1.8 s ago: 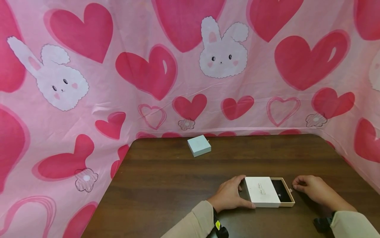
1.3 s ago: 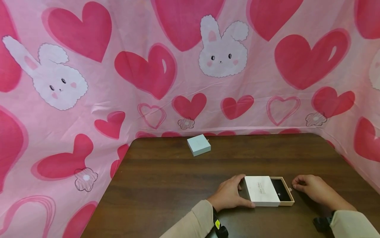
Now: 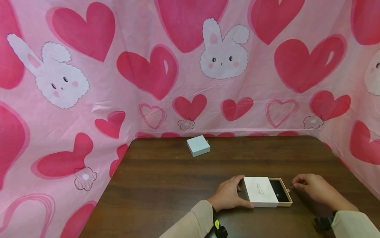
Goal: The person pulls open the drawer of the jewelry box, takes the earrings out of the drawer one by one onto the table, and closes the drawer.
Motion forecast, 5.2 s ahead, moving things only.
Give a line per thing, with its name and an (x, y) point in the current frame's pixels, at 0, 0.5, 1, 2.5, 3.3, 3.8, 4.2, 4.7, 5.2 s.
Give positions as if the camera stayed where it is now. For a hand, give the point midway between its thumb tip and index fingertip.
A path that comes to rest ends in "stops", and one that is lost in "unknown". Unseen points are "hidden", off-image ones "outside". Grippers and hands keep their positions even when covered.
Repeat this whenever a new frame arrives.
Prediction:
right hand: (297, 187) (297, 187) (295, 186) (288, 191) (287, 194) (284, 196) (283, 197) (281, 197) (280, 198)

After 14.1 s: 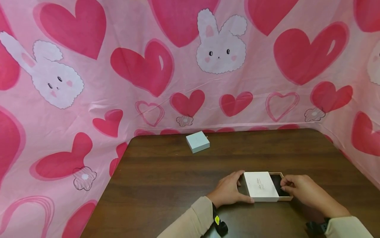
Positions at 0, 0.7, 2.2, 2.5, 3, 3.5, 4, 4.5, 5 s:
small silver earring: (281, 188) (287, 186) (296, 189) (296, 190) (296, 191) stops
right hand: (285, 191) (290, 189) (301, 192) (302, 193) (301, 193) stops

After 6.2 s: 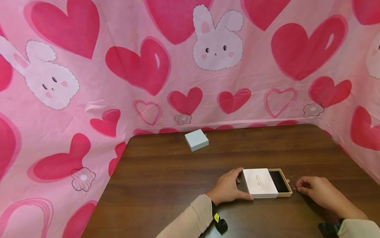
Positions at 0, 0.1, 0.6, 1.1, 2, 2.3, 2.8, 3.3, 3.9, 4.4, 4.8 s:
right hand: (301, 191) (301, 191) (300, 189) (296, 186) (291, 182) (289, 182) (290, 184) (290, 184) stops

